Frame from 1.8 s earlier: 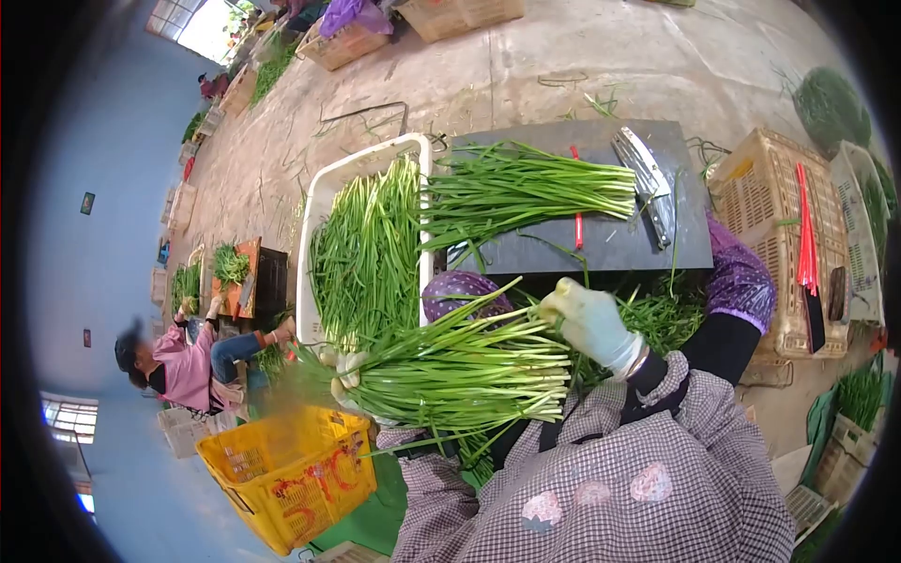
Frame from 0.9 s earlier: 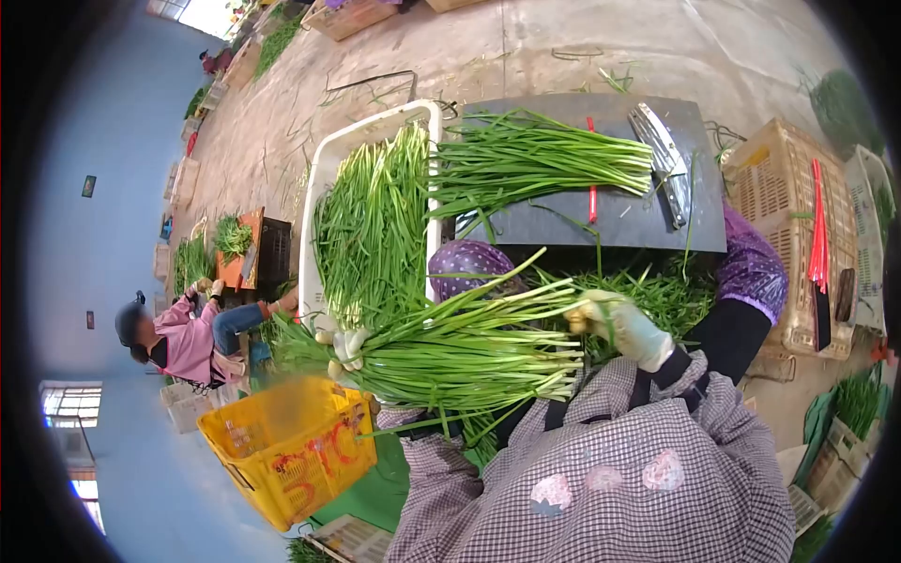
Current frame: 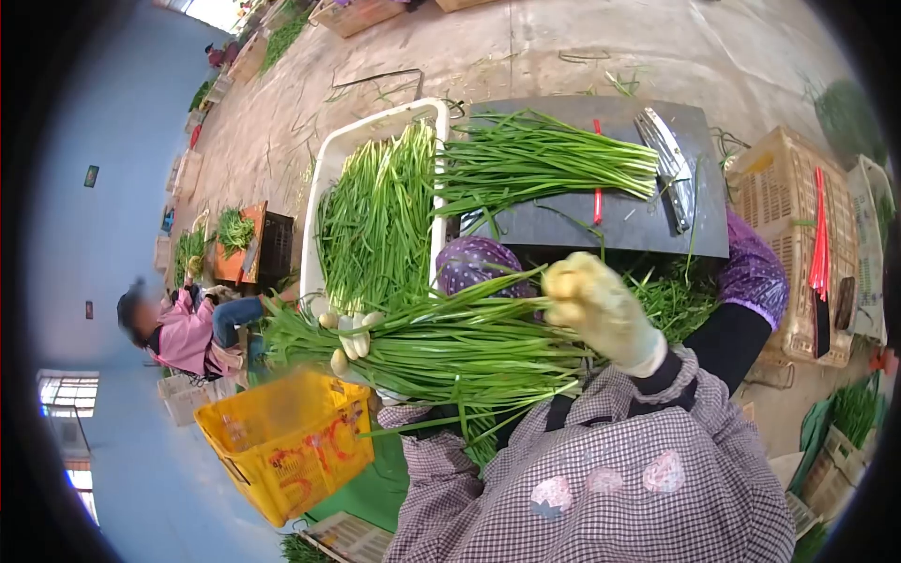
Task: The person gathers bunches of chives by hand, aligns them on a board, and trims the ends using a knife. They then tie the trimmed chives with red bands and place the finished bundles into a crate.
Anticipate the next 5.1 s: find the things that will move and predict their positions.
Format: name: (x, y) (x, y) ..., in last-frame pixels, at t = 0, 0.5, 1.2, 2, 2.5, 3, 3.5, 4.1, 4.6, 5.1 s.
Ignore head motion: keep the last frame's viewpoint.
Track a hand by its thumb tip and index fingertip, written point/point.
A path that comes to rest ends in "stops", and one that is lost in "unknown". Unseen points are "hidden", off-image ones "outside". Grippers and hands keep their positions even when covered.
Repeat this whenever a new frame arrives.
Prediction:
bunch of green chives: (453, 349) (446, 352) (458, 350) (456, 349) (451, 350) (460, 347) (457, 347) (463, 343) (467, 339) (467, 337)
left hand: (339, 351)/(324, 315) (339, 360)/(321, 318) (347, 350)/(336, 318) (340, 350)/(324, 310) (339, 349)/(328, 312) (350, 343)/(338, 306) (348, 346)/(337, 307) (353, 344)/(342, 317) (359, 343)/(345, 315) (360, 340)/(356, 327)
right hand: (580, 285)/(561, 281) (505, 308)/(509, 303) (749, 220)/(743, 227) (547, 269)/(547, 271) (499, 299)/(501, 293) (524, 299)/(520, 290) (577, 268)/(574, 270) (574, 307)/(573, 304) (578, 326)/(576, 311) (610, 301)/(605, 311)

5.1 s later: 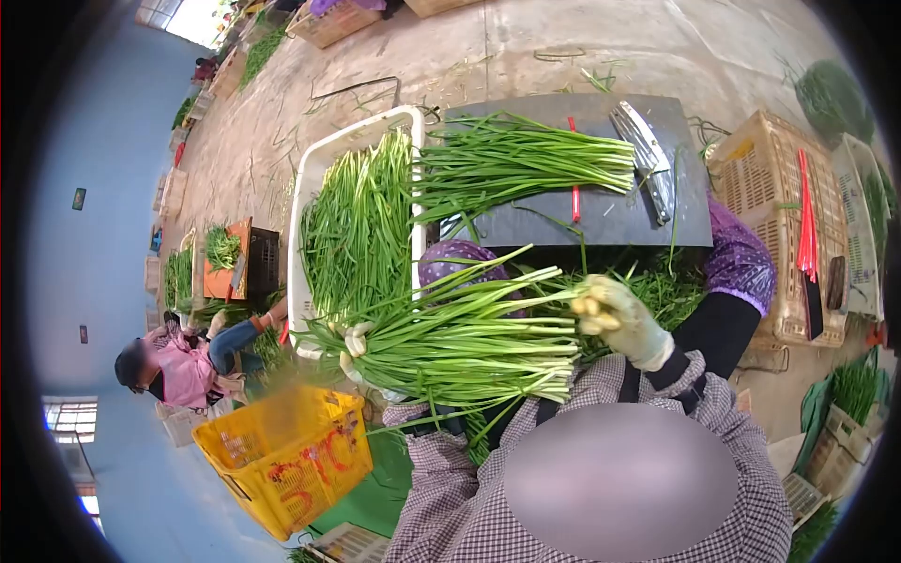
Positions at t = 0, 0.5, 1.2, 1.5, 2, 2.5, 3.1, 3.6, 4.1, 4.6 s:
left hand: (345, 351)/(341, 338) (342, 349)/(332, 325) (348, 354)/(338, 325) (344, 349)/(337, 326) (345, 353)/(337, 328) (344, 351)/(347, 347) (349, 350)/(338, 325) (338, 357)/(324, 323) (346, 352)/(332, 325) (338, 341)/(328, 307)
right hand: (588, 299)/(584, 309) (571, 295)/(572, 284) (604, 307)/(608, 297) (536, 284)/(530, 293) (559, 330)/(541, 320) (535, 319)/(523, 316) (582, 329)/(575, 313) (513, 319)/(503, 333) (629, 283)/(612, 289) (510, 332)/(503, 321)

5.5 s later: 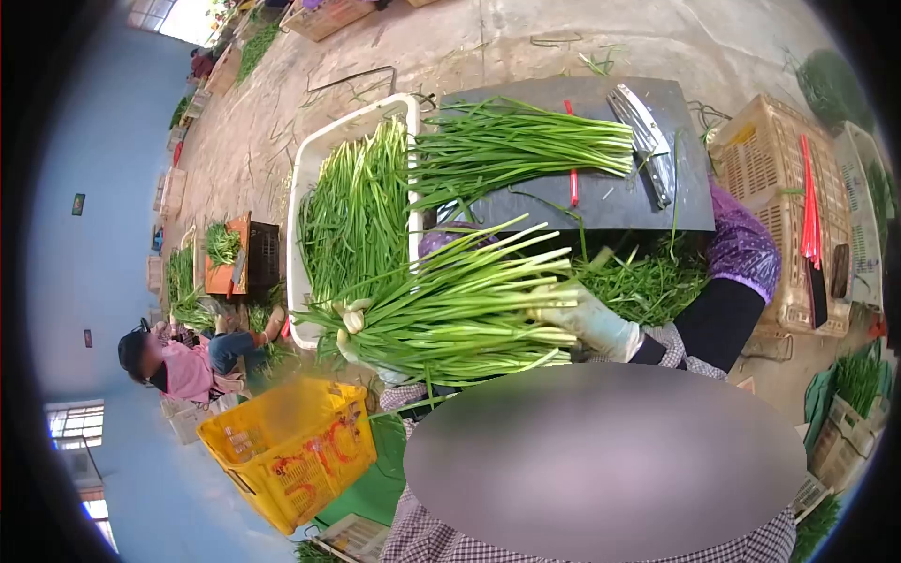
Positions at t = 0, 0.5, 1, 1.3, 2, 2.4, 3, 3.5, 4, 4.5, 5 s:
bunch of green chives: (450, 312) (448, 312) (444, 311) (449, 310) (451, 306) (446, 300) (446, 296) (451, 296) (446, 291) (451, 290) (441, 296)
left hand: (344, 330)/(345, 315) (344, 332)/(353, 324) (342, 334)/(350, 324) (348, 323)/(353, 313) (343, 327)/(351, 316) (352, 328)/(357, 319) (349, 328)/(356, 316) (343, 329)/(349, 310) (355, 320)/(365, 297) (352, 326)/(366, 300) (341, 330)/(349, 327)
right hand: (534, 320)/(524, 311) (598, 313)/(591, 287) (630, 301)/(625, 295) (544, 321)/(523, 307) (546, 322)/(539, 314) (615, 312)/(605, 312) (650, 269)/(639, 273) (534, 318)/(519, 306) (650, 299)/(646, 295) (539, 347)/(530, 341) (529, 293)/(534, 269)

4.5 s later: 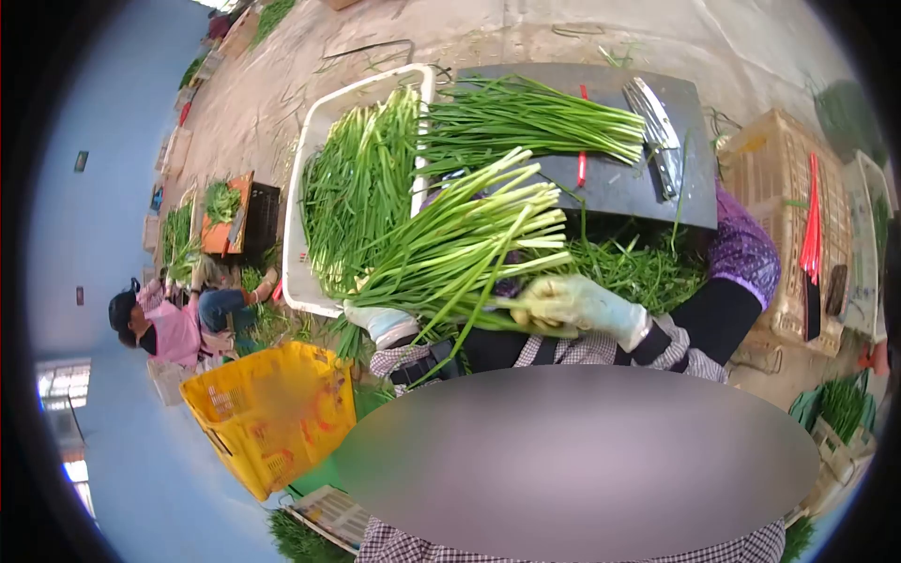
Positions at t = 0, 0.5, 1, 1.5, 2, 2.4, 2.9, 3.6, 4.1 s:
bunch of green chives: (450, 256) (441, 258) (426, 271) (440, 262) (432, 263) (434, 264) (438, 261) (438, 263) (448, 263)
left hand: (346, 284)/(363, 259) (335, 285)/(344, 282) (328, 288)/(325, 273) (334, 279)/(341, 275) (329, 276)/(325, 258) (332, 281)/(342, 281) (332, 274)/(337, 266) (333, 272)/(331, 252) (344, 278)/(345, 260)
right hand: (537, 315)/(527, 310) (533, 257)/(540, 234) (680, 262)/(670, 263) (879, 383)/(875, 377) (503, 268)/(492, 250) (694, 251)/(687, 256) (536, 262)/(531, 248) (565, 264)/(562, 258) (626, 251)/(612, 256)

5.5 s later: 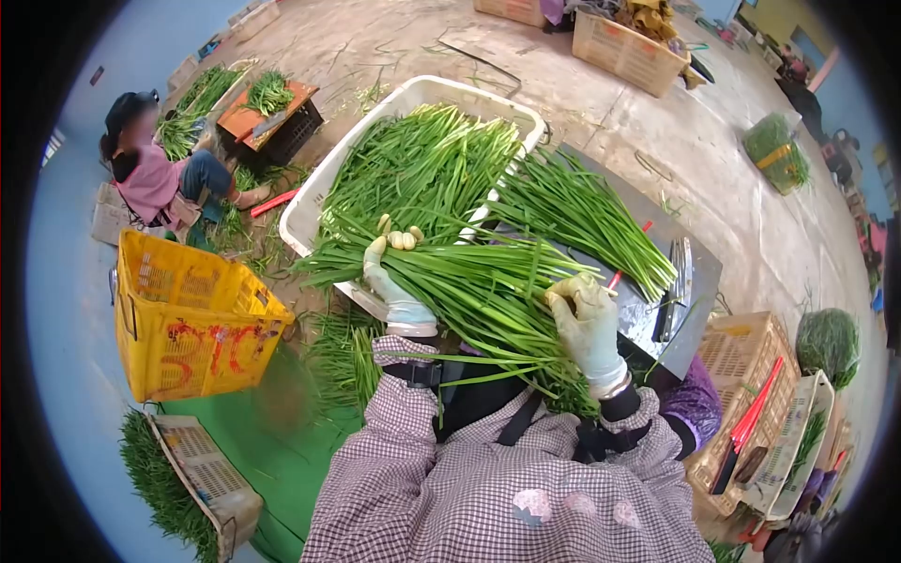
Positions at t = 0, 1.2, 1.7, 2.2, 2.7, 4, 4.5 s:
bunch of green chives: (472, 293) (484, 296) (490, 291) (492, 293) (484, 295) (468, 292) (468, 296)
left hand: (379, 238)/(389, 223) (382, 249)/(393, 248) (384, 247)/(396, 254) (387, 245)/(400, 249) (380, 247)/(392, 251) (375, 244)/(385, 226) (376, 245)/(390, 229)
right hand: (559, 294)/(559, 295) (613, 348)/(598, 362) (584, 333)/(573, 331) (573, 340)/(566, 328) (571, 339)/(558, 331) (608, 341)/(610, 347) (539, 374)/(535, 357)

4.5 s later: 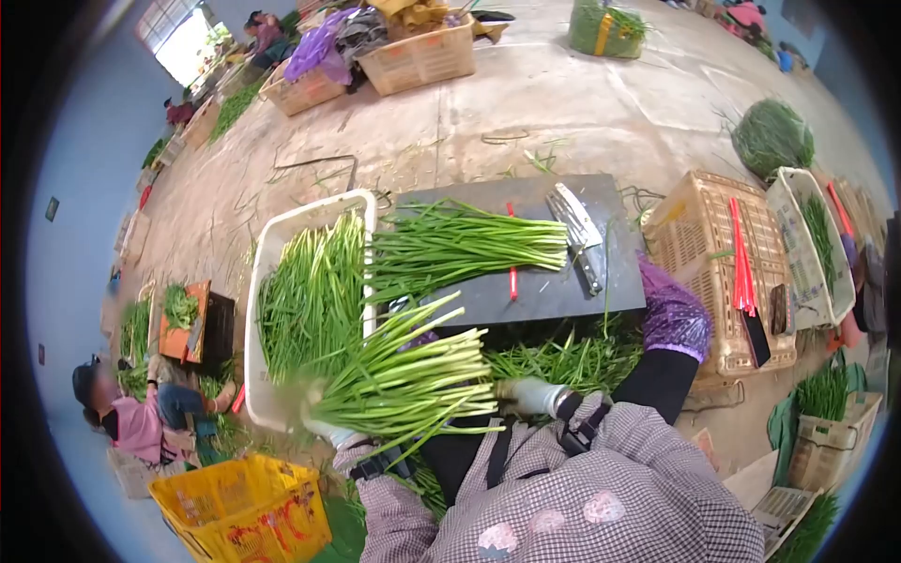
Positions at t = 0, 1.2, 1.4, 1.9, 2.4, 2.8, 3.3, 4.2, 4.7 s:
bunch of green chives: (397, 387) (381, 384) (400, 384) (385, 337) (381, 367) (377, 365) (351, 384) (363, 380) (374, 372)
orange-brown rag: (705, 448) (705, 448) (705, 448) (705, 448) (730, 433) (731, 385) (434, 354) (548, 402) (647, 482)
left hand: (304, 399)/(304, 381) (291, 393)/(291, 377) (308, 384)/(314, 371) (413, 334)/(425, 332) (394, 357)/(407, 362) (264, 356)/(279, 359) (259, 365)/(258, 340) (266, 365)/(271, 363) (276, 358)/(274, 340)
right hand: (503, 403)/(492, 392) (542, 353)/(531, 363) (553, 390)/(536, 367) (691, 439)/(696, 446) (727, 461)/(735, 458) (662, 264)/(654, 261) (458, 406)/(437, 389) (571, 387)/(566, 362) (619, 419)/(616, 396)

